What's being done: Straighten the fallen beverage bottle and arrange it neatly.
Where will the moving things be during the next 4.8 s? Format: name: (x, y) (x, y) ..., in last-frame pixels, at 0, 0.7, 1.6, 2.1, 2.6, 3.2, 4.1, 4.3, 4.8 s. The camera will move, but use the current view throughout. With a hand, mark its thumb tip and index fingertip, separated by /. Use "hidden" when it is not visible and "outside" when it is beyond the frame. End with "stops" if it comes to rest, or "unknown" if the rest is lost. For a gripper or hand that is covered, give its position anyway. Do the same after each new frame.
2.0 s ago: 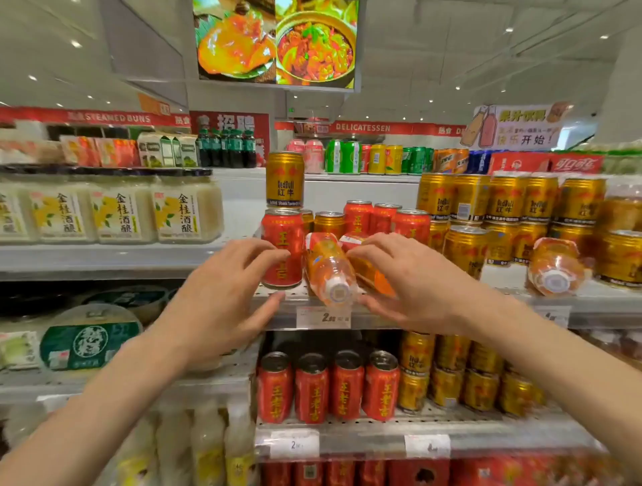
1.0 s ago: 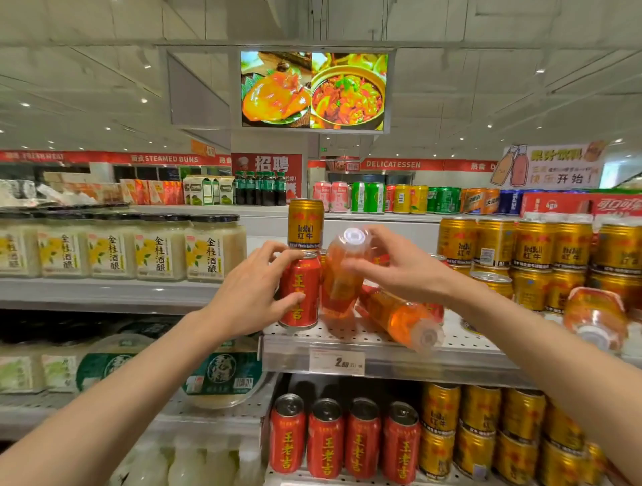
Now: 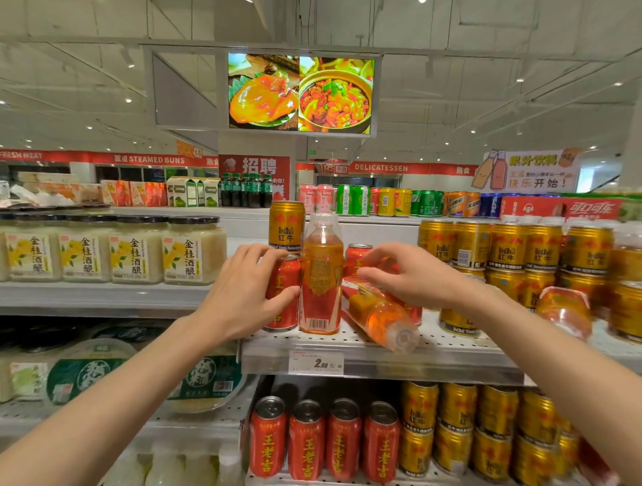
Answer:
amber energy drink bottle: (377, 315) (378, 310) (365, 273) stops
amber energy drink bottle: (565, 311) (565, 311) (565, 311) (565, 311) (565, 311) (565, 311) (565, 311) (553, 328) (564, 278)
left hand: (301, 285)/(289, 248) (329, 280)/(301, 241) (329, 281)/(303, 242) (300, 335)/(286, 287) outside/(303, 440) outside/(471, 454) (526, 345)/(501, 316) (506, 316)/(493, 274) (486, 310)/(488, 274)
right hand: (355, 269)/(361, 255) (379, 339)/(376, 282) (355, 236)/(372, 218) (360, 331)/(378, 290) outside/(431, 475) outside/(570, 462) (603, 348)/(589, 302) (576, 335)/(539, 285) (565, 287)/(554, 255)

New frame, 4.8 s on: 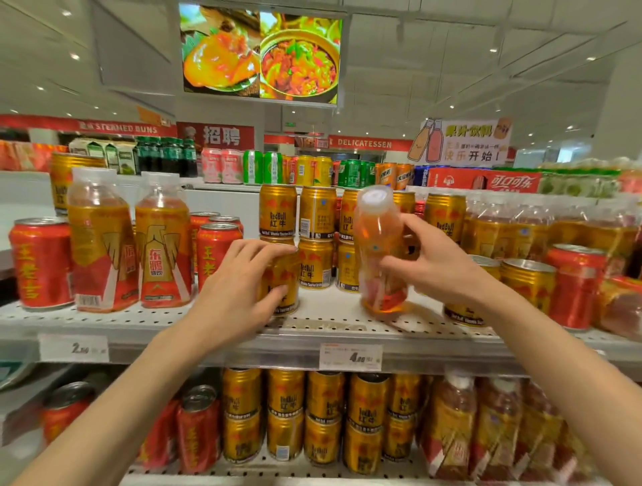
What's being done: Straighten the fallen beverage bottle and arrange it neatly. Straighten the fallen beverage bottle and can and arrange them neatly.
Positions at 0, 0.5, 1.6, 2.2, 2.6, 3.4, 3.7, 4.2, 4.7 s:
amber energy drink bottle: (380, 251) (348, 253) stops
amber energy drink bottle: (622, 305) (622, 305) (622, 305) (622, 305) (622, 305) (626, 307) outside (597, 254) (601, 262)
left hand: (287, 286)/(295, 245) (287, 286)/(293, 245) (304, 478)/(303, 431) (515, 477)/(481, 434) (585, 439)/(563, 402) (606, 292)/(601, 243) (608, 287)/(597, 244) (608, 286)/(592, 247) (605, 285)/(591, 243)
right hand: (369, 260)/(372, 224) (336, 269)/(359, 238) outside/(404, 450) (579, 471)/(560, 437) outside/(616, 401) (640, 346)/(622, 286) outside (610, 212)/(603, 185) (605, 207)/(595, 193)

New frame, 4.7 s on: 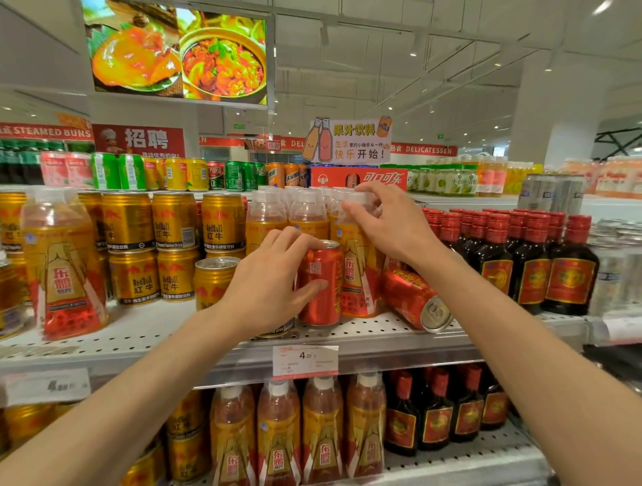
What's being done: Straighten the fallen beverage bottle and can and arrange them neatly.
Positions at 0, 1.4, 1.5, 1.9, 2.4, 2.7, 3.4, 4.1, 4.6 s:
red herbal tea can: (415, 299) (417, 282) (409, 281) (403, 281) (406, 281) (409, 281) (406, 317) (145, 386) outside
left hand: (331, 280)/(325, 238) (343, 278)/(335, 240) (343, 279)/(334, 240) (341, 279)/(334, 239) (363, 324)/(364, 299) (386, 329)/(381, 306) (397, 353)/(373, 299) (104, 433)/(118, 355) outside
right hand: (345, 201)/(354, 187) (403, 272)/(421, 235) (393, 266)/(403, 236) (390, 258)/(396, 233) (411, 249)/(411, 236) (397, 260)/(411, 242) (428, 282)/(422, 273) (201, 352)/(216, 332) outside/(14, 327)

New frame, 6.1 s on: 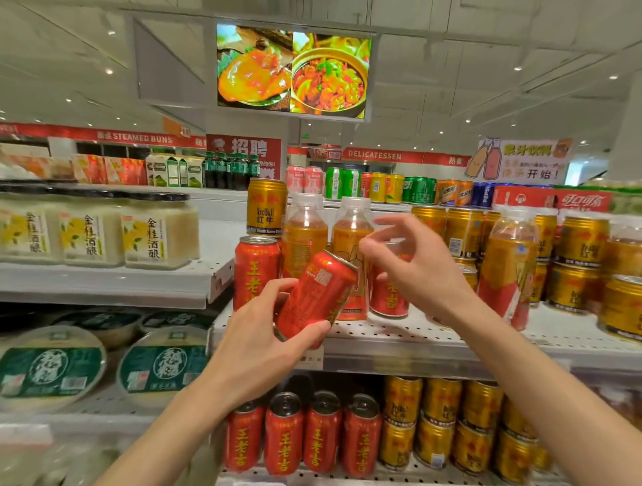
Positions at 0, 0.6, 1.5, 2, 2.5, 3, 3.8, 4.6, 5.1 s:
amber energy drink bottle: (352, 256) (349, 257) (414, 255) (449, 280) (455, 290) (526, 360) outside outside outside
red herbal tea can: (316, 298) (306, 296) (345, 297) (361, 283) stops
left hand: (331, 326)/(307, 278) (324, 323)/(290, 281) (369, 322)/(331, 282) (387, 300)/(353, 274) (417, 349)/(394, 305) (530, 420)/(514, 362) outside outside outside
right hand: (361, 241)/(370, 222) (335, 256)/(358, 220) (415, 244)/(432, 203) (452, 271)/(466, 226) (456, 278)/(475, 242) (540, 345)/(549, 319) outside outside outside

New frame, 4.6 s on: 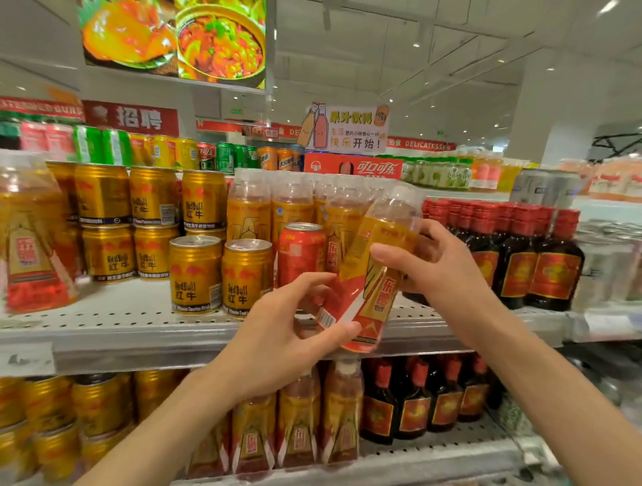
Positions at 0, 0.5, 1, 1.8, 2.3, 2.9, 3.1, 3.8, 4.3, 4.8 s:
amber energy drink bottle: (373, 269) (388, 251) (385, 250) (390, 241) stops
red herbal tea can: (301, 258) (301, 258) (301, 258) (299, 267) (318, 278) (242, 343) (194, 340) (23, 305) outside outside
left hand: (358, 326)/(341, 271) (323, 258)/(310, 213) (321, 257)/(307, 215) (257, 258)/(252, 249) (250, 274)/(249, 242) (187, 391)/(198, 315) (128, 389)/(145, 315) outside outside outside
right hand: (375, 250)/(390, 223) (381, 240)/(408, 195) (380, 257)/(407, 205) (281, 243)/(308, 231) (319, 239)/(340, 224) (247, 307)/(257, 299) (192, 304)/(208, 295) outside/(19, 252) outside outside

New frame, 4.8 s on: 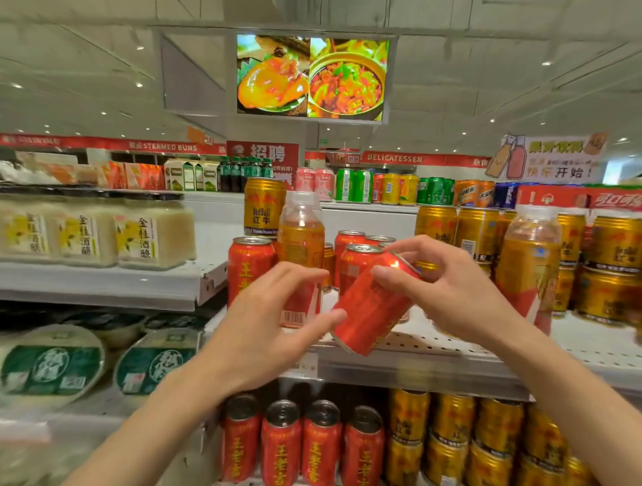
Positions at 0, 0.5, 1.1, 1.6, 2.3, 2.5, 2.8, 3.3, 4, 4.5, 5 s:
amber energy drink bottle: (300, 256) (301, 261) (305, 262) (303, 270) (437, 331) (589, 344) outside outside outside outside outside
red herbal tea can: (374, 303) (400, 301) (402, 298) (405, 289) (405, 289) (405, 289) (405, 289) hidden hidden hidden hidden
left hand: (343, 316)/(332, 275) (326, 248)/(282, 200) (332, 249)/(298, 206) (318, 250)/(288, 211) (443, 316)/(394, 270) (608, 329)/(523, 277) outside outside outside outside outside
right hand: (382, 270)/(381, 251) (381, 272)/(390, 244) (394, 276)/(407, 245) (331, 330)/(343, 285) (456, 400)/(446, 328) (614, 424)/(578, 341) outside outside outside outside outside

